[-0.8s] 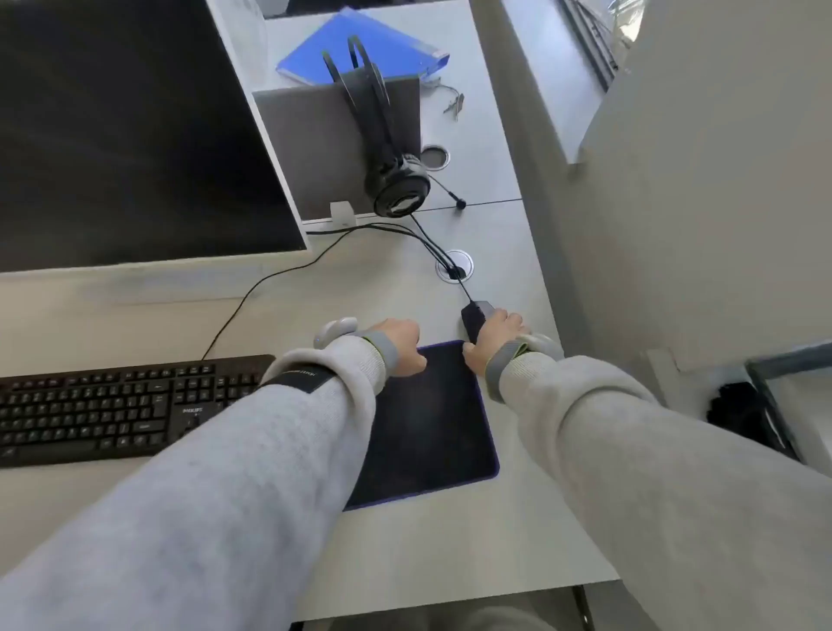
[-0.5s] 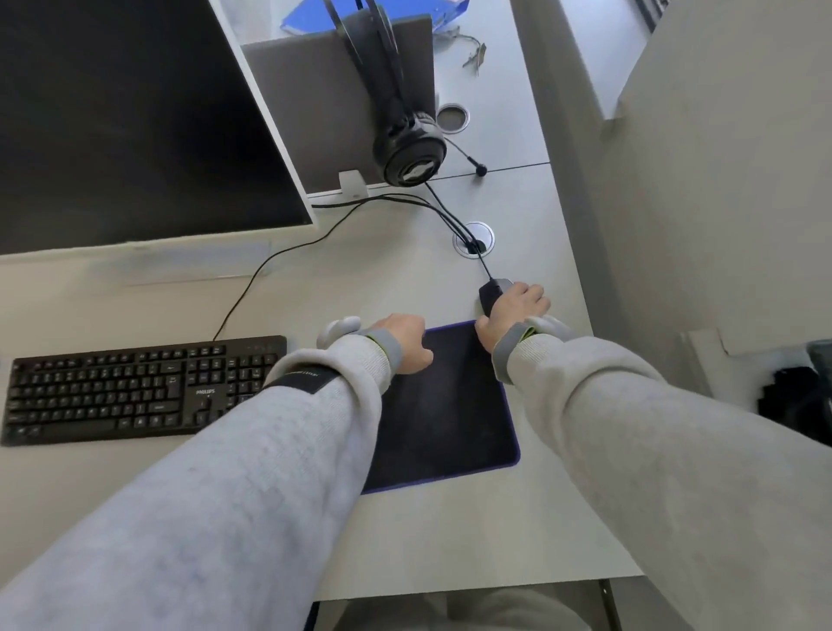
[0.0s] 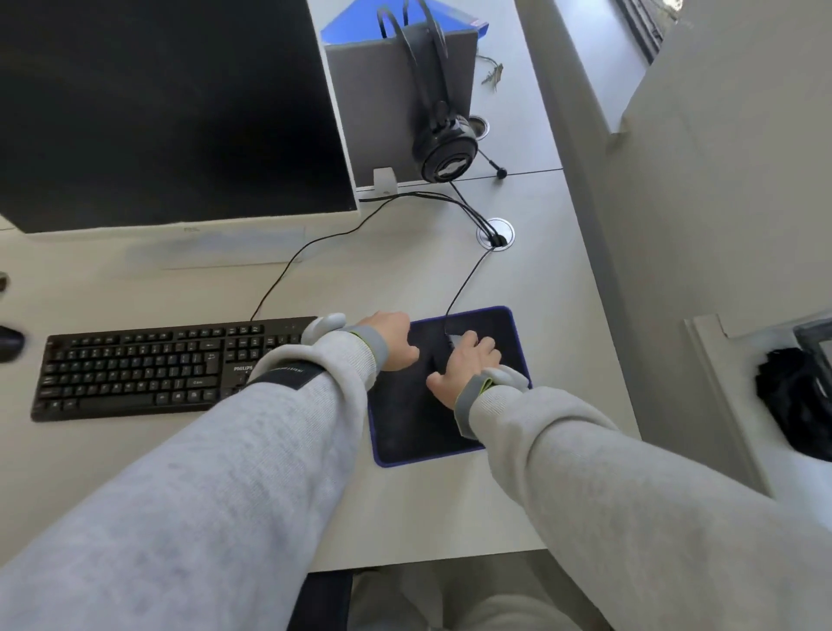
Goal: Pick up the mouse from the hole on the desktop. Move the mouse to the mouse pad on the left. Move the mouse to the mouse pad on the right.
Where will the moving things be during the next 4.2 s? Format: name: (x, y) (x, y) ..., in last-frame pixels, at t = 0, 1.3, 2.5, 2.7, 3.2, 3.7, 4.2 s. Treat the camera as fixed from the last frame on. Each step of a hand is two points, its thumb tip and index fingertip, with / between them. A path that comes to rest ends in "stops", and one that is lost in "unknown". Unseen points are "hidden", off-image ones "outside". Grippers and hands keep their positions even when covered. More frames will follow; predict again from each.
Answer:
gray and black wired mouse: (452, 350) hidden outside hidden hidden hidden hidden
black wired mouse: (8, 343) (8, 343) (8, 343) (8, 343) (2, 334) outside outside
left hand: (413, 349)/(400, 335) outside outside outside outside outside outside
right hand: (434, 377)/(470, 345) (18, 616)/outside outside outside outside outside outside

